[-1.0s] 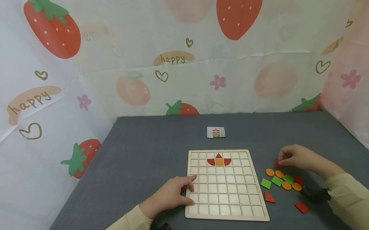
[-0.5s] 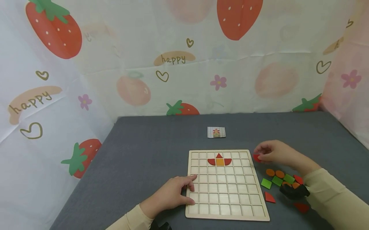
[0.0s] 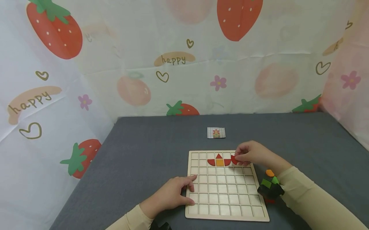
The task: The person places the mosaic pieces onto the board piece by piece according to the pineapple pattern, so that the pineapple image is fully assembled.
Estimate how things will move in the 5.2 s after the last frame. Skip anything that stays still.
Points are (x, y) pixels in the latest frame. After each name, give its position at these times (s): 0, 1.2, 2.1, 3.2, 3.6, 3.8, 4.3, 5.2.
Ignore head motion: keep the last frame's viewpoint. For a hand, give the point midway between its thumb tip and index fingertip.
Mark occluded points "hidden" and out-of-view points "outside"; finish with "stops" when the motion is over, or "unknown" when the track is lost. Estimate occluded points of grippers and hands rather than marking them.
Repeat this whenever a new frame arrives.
red quarter-circle piece: (235, 160) (214, 168) (212, 171) stops
right hand: (230, 155) (211, 162) (209, 166) (238, 156) (256, 164) (259, 166) stops

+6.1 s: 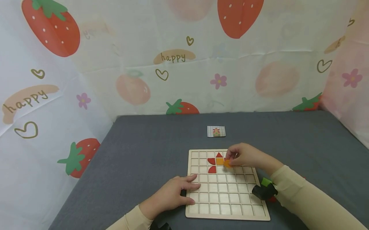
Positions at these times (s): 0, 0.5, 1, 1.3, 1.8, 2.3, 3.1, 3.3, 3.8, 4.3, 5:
orange circle piece: (227, 164) (221, 169) stops
red quarter-circle piece: (300, 179) (300, 179) (300, 179) (300, 179) (300, 179) (300, 179) (300, 179) (299, 178) (298, 177) (285, 164) (249, 162)
right hand: (223, 159) (216, 163) (218, 164) (218, 164) (234, 155) (255, 157) (282, 170) (286, 173) (288, 174) (273, 163) (244, 159)

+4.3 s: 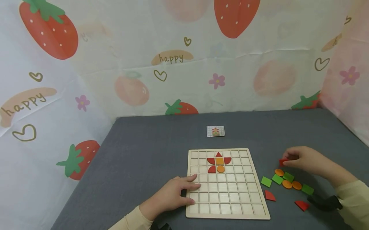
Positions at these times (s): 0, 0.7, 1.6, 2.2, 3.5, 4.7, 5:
red quarter-circle piece: (284, 162) (249, 161) (231, 169) stops
right hand: (272, 161) (244, 158) (223, 161) (222, 162) (227, 163) (265, 168) (270, 170)

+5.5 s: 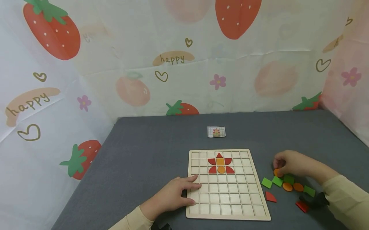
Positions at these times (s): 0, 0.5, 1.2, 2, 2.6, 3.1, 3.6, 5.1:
orange circle piece: (278, 172) (246, 169) (215, 175) (213, 178) stops
right hand: (267, 169) (238, 163) (211, 169) (209, 171) (211, 170) (214, 176) (229, 166) (270, 177)

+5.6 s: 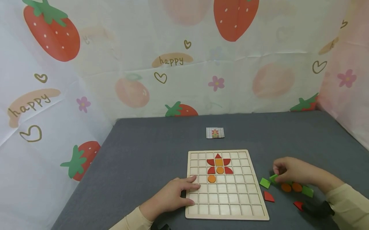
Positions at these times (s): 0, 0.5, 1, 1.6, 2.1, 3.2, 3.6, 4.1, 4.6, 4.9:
green square piece: (274, 179) (254, 172) (232, 172) (221, 177) stops
right hand: (267, 174) (247, 168) (227, 167) (217, 170) (218, 171) (225, 165) (242, 163) (267, 172) (275, 182) (275, 184)

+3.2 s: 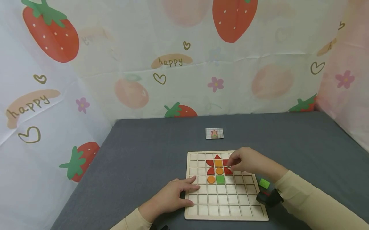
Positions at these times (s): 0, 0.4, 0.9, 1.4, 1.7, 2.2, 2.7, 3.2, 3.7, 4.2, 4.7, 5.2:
orange circle piece: (285, 188) (285, 188) (285, 188) (285, 187) (285, 188) (282, 179) (261, 171) (238, 173) (230, 178) stops
right hand: (224, 165) (241, 164) (266, 172) (274, 182) (274, 184) (271, 179) (250, 169) (232, 168) (225, 170) (225, 173) (228, 171) (224, 175)

